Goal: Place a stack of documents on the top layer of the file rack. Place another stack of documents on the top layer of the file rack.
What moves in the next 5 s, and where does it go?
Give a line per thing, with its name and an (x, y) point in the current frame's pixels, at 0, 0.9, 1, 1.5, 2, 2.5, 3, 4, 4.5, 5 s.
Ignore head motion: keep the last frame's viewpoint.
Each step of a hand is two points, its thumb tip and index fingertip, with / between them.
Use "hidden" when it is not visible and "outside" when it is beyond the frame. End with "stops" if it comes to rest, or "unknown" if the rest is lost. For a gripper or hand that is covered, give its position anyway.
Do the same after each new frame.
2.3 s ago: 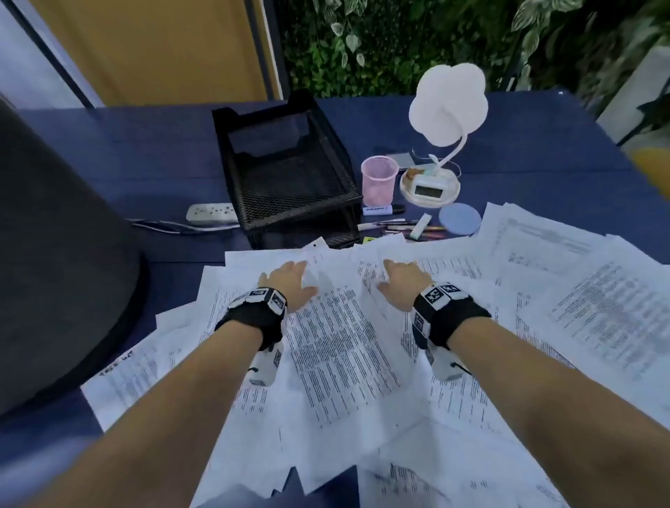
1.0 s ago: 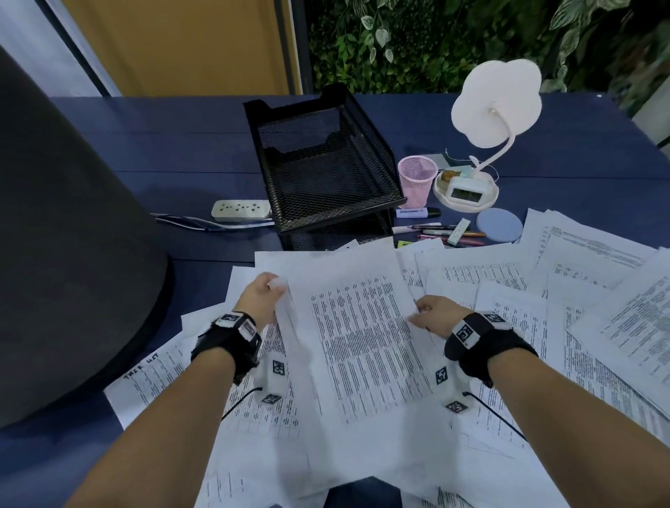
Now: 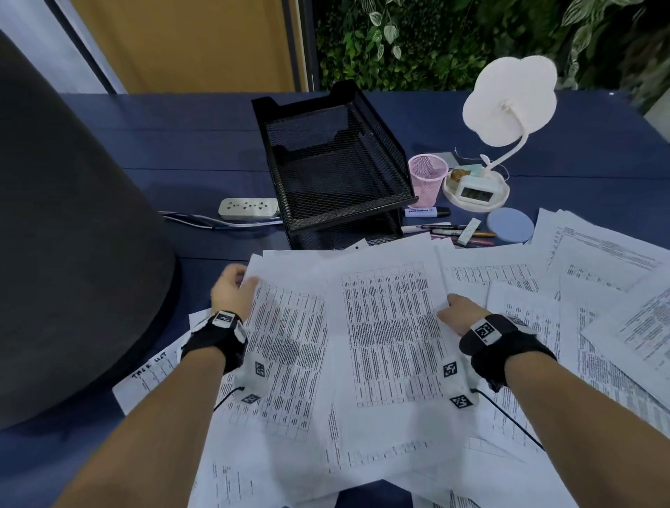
stack of printed documents: (361, 351) (373, 317) (372, 291) (379, 202) (376, 207) (337, 134) (327, 159) stops
stack of documents marked I.T in red: hidden (364, 384) (364, 384) (364, 384) (364, 384) (364, 384) (364, 384) (355, 380) (375, 372) (360, 379)
left hand: (253, 277)/(248, 272) (327, 271)/(323, 250) (323, 253)/(315, 232) (318, 213)/(307, 193) (325, 213)/(316, 196) (307, 214)/(289, 175) (309, 209)/(299, 205) (291, 338)/(280, 314) (297, 325)/(271, 300) (287, 313)/(258, 299)
right hand: (445, 311)/(449, 303) (416, 297)/(422, 293) (414, 280)/(416, 280) (432, 212)/(440, 188) (424, 247)/(423, 227) (401, 195)/(399, 183) (389, 183)/(387, 165) (411, 322)/(415, 313) (430, 322)/(426, 322) (396, 326)/(397, 319)

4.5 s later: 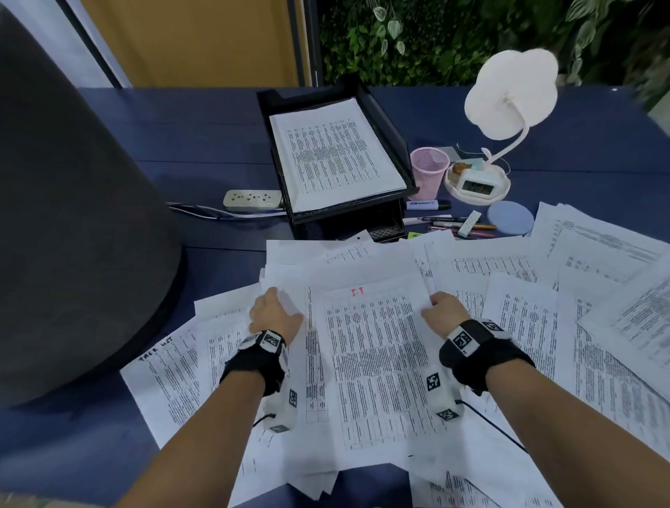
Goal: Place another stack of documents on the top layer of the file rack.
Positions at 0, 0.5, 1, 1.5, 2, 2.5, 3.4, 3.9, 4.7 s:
stack of documents marked I.T in red: (375, 361) (361, 368) (368, 344) (368, 344) (364, 334) (360, 329) (360, 231) (362, 201) (365, 174)
left hand: (299, 312)/(274, 288) (290, 300)/(261, 287) (286, 295)/(282, 289) (288, 288)/(284, 286) (295, 284)/(297, 294) (286, 257)/(291, 262) (311, 221)/(299, 192) (306, 197)/(293, 175) (305, 179)/(303, 166)
right hand: (430, 311)/(426, 311) (396, 314)/(397, 308) (411, 305)/(413, 297) (418, 312)/(423, 308) (410, 310)/(416, 304) (408, 301)/(408, 299) (410, 231)/(406, 212) (428, 200)/(424, 174) (434, 188)/(441, 168)

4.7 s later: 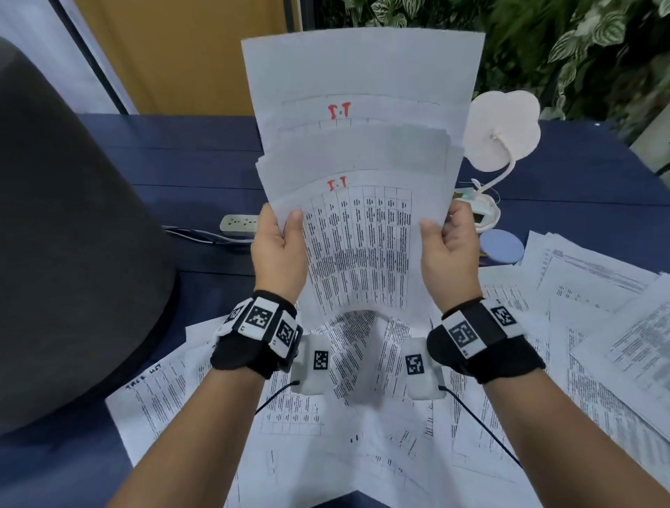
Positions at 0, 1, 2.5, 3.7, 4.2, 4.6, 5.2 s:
stack of documents marked I.T in red: (358, 204) (364, 225) (363, 284) (359, 277) (362, 278) (359, 268) (362, 181)
left hand: (297, 211)/(296, 199) (315, 234)/(307, 215) (287, 291)/(278, 276) (297, 272)/(278, 245) (307, 257)/(305, 252) (300, 243)/(285, 221) (307, 238)/(303, 225)
right hand: (422, 221)/(429, 202) (416, 231)/(429, 207) (433, 276)/(436, 257) (463, 249)/(441, 242) (452, 252)/(439, 253) (412, 243)/(407, 245) (418, 230)/(420, 208)

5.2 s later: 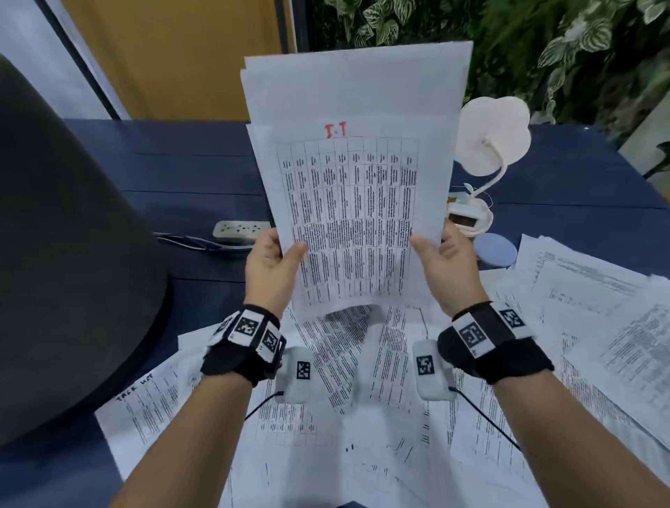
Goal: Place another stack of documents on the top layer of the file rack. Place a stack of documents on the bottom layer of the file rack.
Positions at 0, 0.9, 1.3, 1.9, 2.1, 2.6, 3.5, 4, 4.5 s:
stack of documents marked I.T in red: (354, 189) (334, 218) (338, 150) (320, 190) stops
stack of printed table sheets: (337, 354) (337, 354) (337, 354) (337, 354) (337, 354) (337, 354) (340, 323) (337, 216) (364, 228)
left hand: (300, 245)/(295, 232) (298, 236)/(296, 224) (299, 230)/(286, 197) (298, 231)/(289, 228) (296, 231)/(290, 231) (289, 310)/(281, 277) (302, 296)/(303, 288) (291, 212)/(288, 194) (310, 232)/(293, 213)
right hand: (411, 236)/(412, 214) (400, 294)/(396, 292) (394, 212)/(388, 206) (376, 211)/(384, 197) (386, 216)/(381, 213) (402, 307)/(400, 302) (397, 345)/(408, 320) (392, 274)/(417, 247) (405, 249)/(408, 225)

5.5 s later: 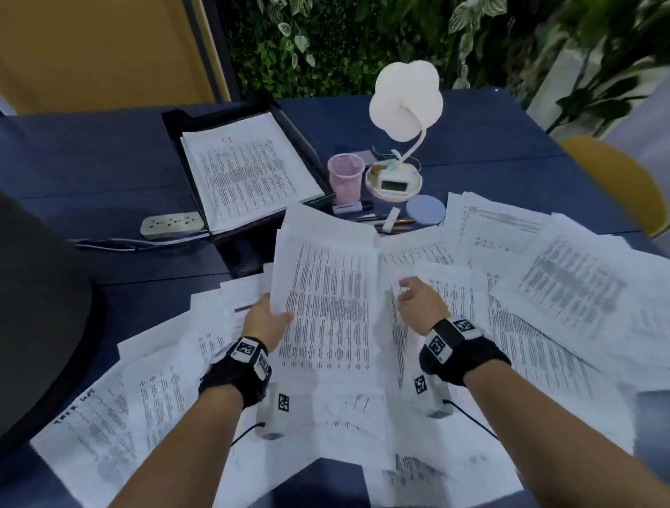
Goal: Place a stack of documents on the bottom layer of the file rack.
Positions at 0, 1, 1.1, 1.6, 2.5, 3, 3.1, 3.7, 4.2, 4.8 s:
stack of printed table sheets: (327, 299) (324, 329) (334, 323) (325, 320) (301, 325) (294, 330) (295, 330) (320, 333) (312, 335) (278, 220)
left hand: (290, 310)/(283, 296) (270, 313)/(261, 325) (265, 308)/(258, 328) (273, 306)/(259, 316) (254, 329)/(246, 331) (255, 330)/(243, 324) (257, 330)/(241, 325) (258, 308)/(235, 323) (271, 320)/(264, 317) (230, 233)/(224, 222)
right hand: (402, 299)/(401, 283) (367, 272)/(363, 285) (365, 284)/(370, 292) (391, 321)/(385, 308) (381, 322)/(387, 316) (352, 298)/(352, 302) (355, 298)/(357, 301) (375, 296)/(391, 290) (367, 301)/(360, 304) (358, 262)/(377, 254)

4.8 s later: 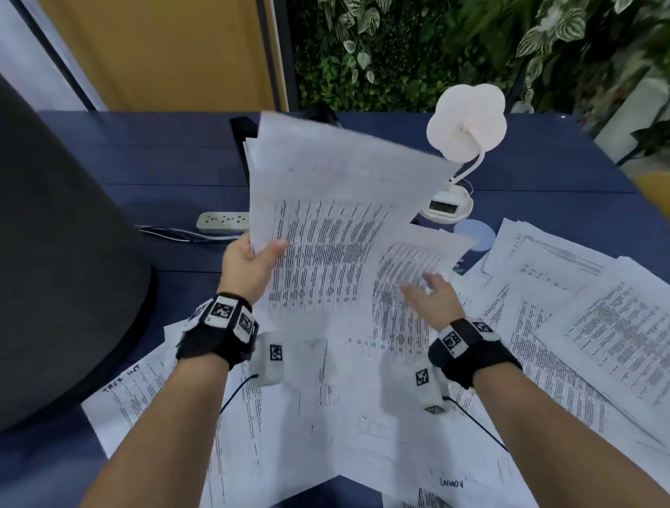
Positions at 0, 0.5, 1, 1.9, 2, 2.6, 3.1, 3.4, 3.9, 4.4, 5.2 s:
stack of printed table sheets: (330, 230) (320, 125) (330, 166) (343, 193) (341, 220) (352, 222) (349, 231) (345, 238) (344, 322) (331, 279) (321, 253)
left hand: (284, 238)/(279, 227) (271, 147)/(261, 127) (302, 184)/(289, 163) (309, 212)/(283, 184) (309, 219)/(283, 196) (306, 221)/(271, 210) (310, 249)/(304, 230) (309, 249)/(300, 234) (319, 317)/(303, 309) (301, 319)/(292, 310) (286, 262)/(279, 260)
right hand: (401, 282)/(421, 275) (391, 161)/(420, 132) (408, 186)/(415, 168) (411, 183)/(419, 159) (408, 201)/(416, 177) (400, 228)/(406, 202) (398, 255)/(398, 230) (393, 274)/(392, 264) (398, 329)/(399, 318) (370, 272)/(373, 268) (367, 246)/(363, 241)

